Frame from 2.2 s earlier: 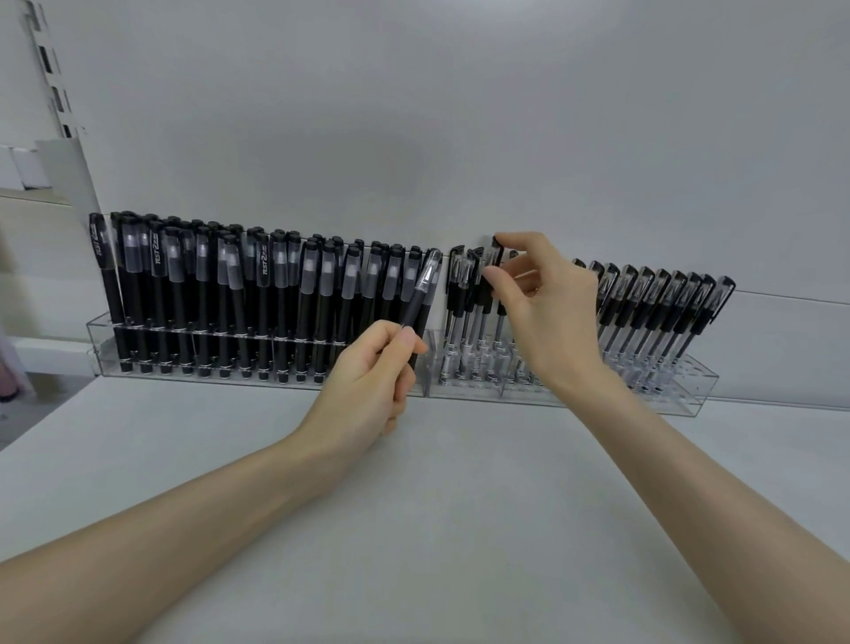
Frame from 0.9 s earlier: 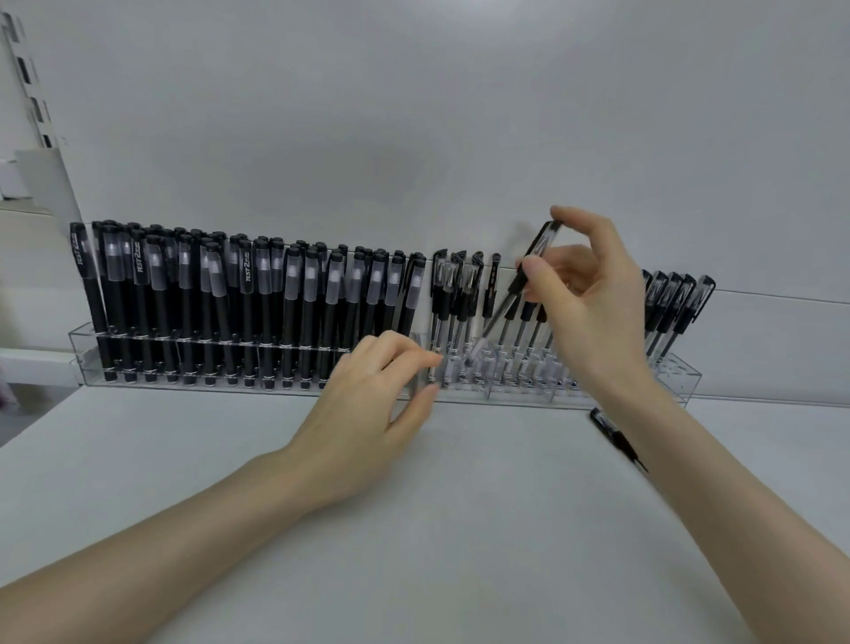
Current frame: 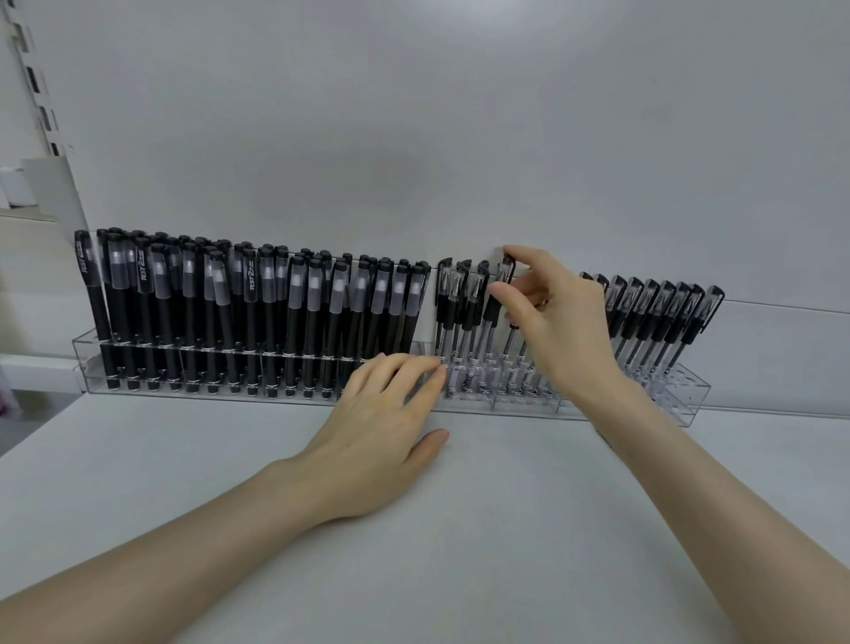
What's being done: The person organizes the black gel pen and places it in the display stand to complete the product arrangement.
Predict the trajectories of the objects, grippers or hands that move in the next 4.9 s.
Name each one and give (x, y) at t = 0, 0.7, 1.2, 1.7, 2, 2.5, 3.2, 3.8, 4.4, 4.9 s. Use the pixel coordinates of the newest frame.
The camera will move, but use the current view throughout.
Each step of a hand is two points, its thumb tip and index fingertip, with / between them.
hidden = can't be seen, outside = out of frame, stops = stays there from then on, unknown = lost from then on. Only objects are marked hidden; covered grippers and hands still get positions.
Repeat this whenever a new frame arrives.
black gel pen with clear barrel: (493, 316) (484, 326) (485, 334) (485, 334) (485, 334) (485, 334) (485, 334) hidden hidden hidden
black gel pen with clear barrel: hidden hidden hidden (675, 490) (675, 490) (674, 491) (654, 417) (567, 294) (512, 320) (505, 332)
black gel pen with clear barrel: hidden hidden hidden (675, 498) (676, 495) (674, 500) (653, 420) (490, 353) (470, 354) (476, 355)
black gel pen with clear barrel: hidden hidden hidden (761, 545) (761, 545) (747, 533) stops
left hand: (441, 424)/(431, 375) (441, 426)/(429, 375) (448, 435)/(435, 402) (710, 506)/(646, 460) (751, 495)/(645, 446) (717, 481)/(674, 487) (701, 397)/(686, 413) (507, 350)/(486, 387) (486, 348)/(470, 385) (493, 348)/(477, 389)
right hand: (491, 281)/(496, 247) (489, 294)/(487, 258) (534, 318)/(524, 306) (687, 441)/(683, 428) (688, 451)/(686, 435) (689, 453)/(700, 449) (718, 369)/(691, 367) (593, 254)/(592, 222) (526, 284)/(525, 252) (535, 279)/(534, 256)

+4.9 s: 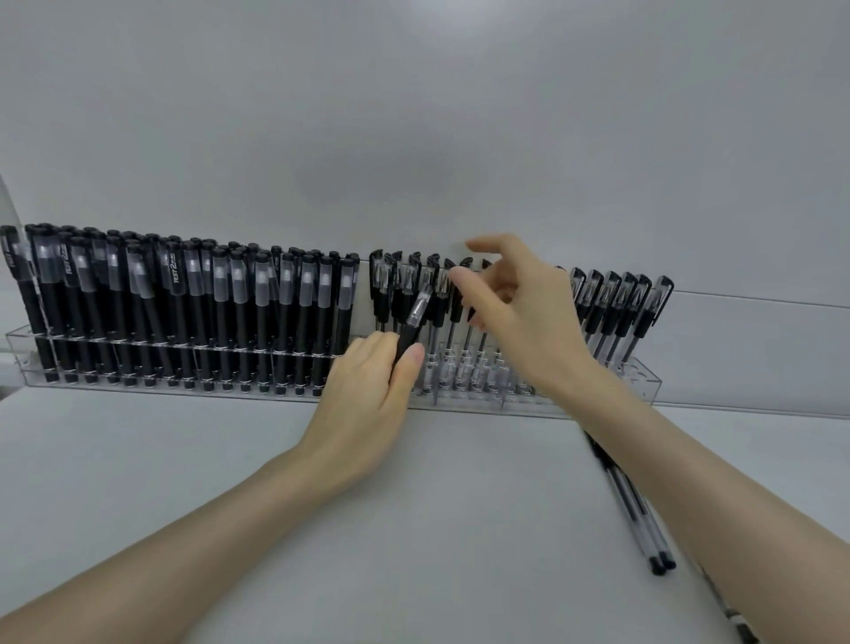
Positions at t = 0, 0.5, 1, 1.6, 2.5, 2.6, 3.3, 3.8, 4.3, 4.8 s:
black gel pen with clear barrel: (402, 348) (435, 356) (480, 291) (456, 322) (464, 331) (464, 331) hidden hidden hidden hidden
black gel pen with clear barrel: (623, 501) (623, 501) (623, 501) (623, 501) (623, 501) (623, 501) (618, 491) (641, 451) (535, 316) (511, 320)
black gel pen with clear barrel: (636, 498) (636, 498) (636, 498) (636, 498) (636, 498) (636, 498) (627, 486) (625, 487) (426, 373) (416, 367)
black gel pen with clear barrel: (683, 534) (683, 534) (683, 534) (683, 534) (683, 534) (683, 534) (628, 483) (666, 412) (436, 324) (417, 335)
left hand: (414, 341)/(402, 383) (448, 354)/(426, 394) (433, 387)/(426, 366) (432, 390)/(423, 371) (587, 463)/(558, 434) (655, 488)/(596, 443) (631, 471)/(629, 478) (651, 424)/(656, 447) (450, 342)/(453, 365) (431, 350)/(439, 374)
right hand: (454, 269)/(459, 246) (454, 320)/(460, 287) (503, 244)/(509, 222) (465, 279)/(460, 259) (614, 415)/(623, 413) (632, 429)/(642, 425) (656, 442)/(645, 415) (657, 395)/(651, 357) (541, 279)/(561, 234) (518, 272)/(526, 246)

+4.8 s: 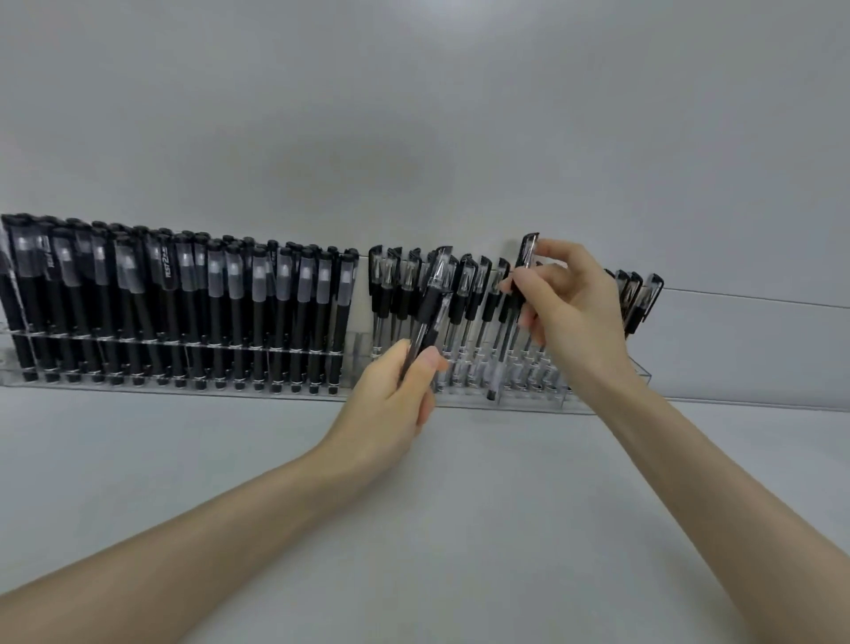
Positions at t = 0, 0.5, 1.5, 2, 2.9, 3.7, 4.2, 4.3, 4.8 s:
black gel pen with clear barrel: (511, 316) (482, 345) (476, 311) (475, 321) hidden hidden hidden hidden hidden
black gel pen with clear barrel: (417, 363) (433, 375) (411, 361) (415, 360) (485, 341) (502, 313) (489, 321) (489, 320) hidden
black gel pen with clear barrel: (420, 331) (438, 338) (413, 330) (415, 329) (445, 348) (424, 336) (420, 341) (420, 341) (468, 355)
left hand: (432, 346)/(439, 370) (448, 357)/(442, 393) (424, 344)/(404, 382) (427, 341)/(416, 379) (455, 367)/(456, 393) (426, 339)/(427, 370) (417, 343)/(419, 378) (417, 344)/(419, 378) (474, 372)/(456, 398)
right hand: (517, 269)/(525, 243) (503, 296)/(486, 278) (480, 274)/(489, 239) (495, 281)/(499, 252) (505, 298)/(520, 255) (503, 281)/(508, 234) (502, 292)/(497, 259) (502, 292)/(498, 256) (481, 322)/(486, 326)

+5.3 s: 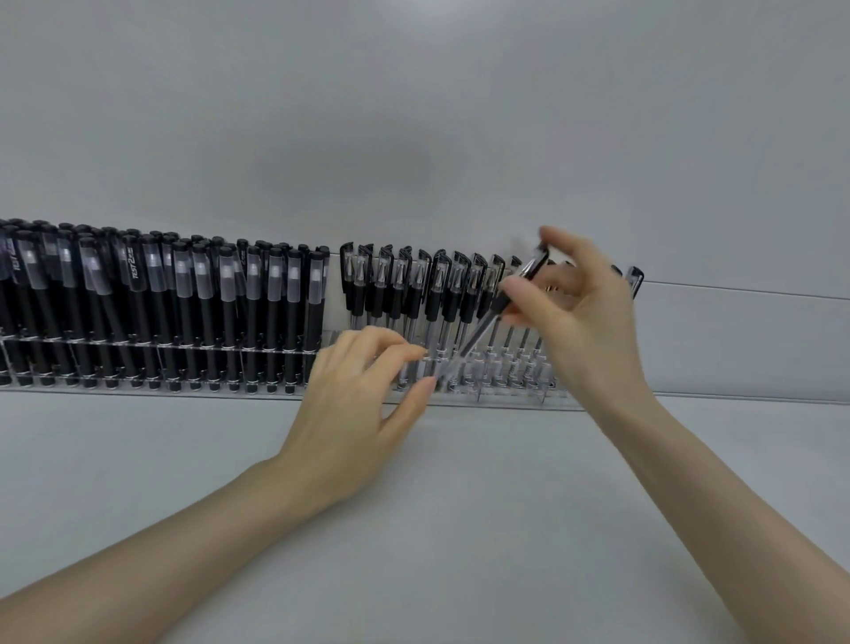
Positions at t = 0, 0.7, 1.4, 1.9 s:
black gel pen with clear barrel: (491, 315) (484, 312) (483, 322) (474, 337)
left hand: (429, 377)/(420, 357) (420, 402)/(413, 362) (415, 411)/(408, 368) (410, 362)/(395, 334)
right hand: (506, 276)/(533, 227) (498, 273)/(495, 239) (495, 291)/(489, 249) (486, 296)/(480, 283)

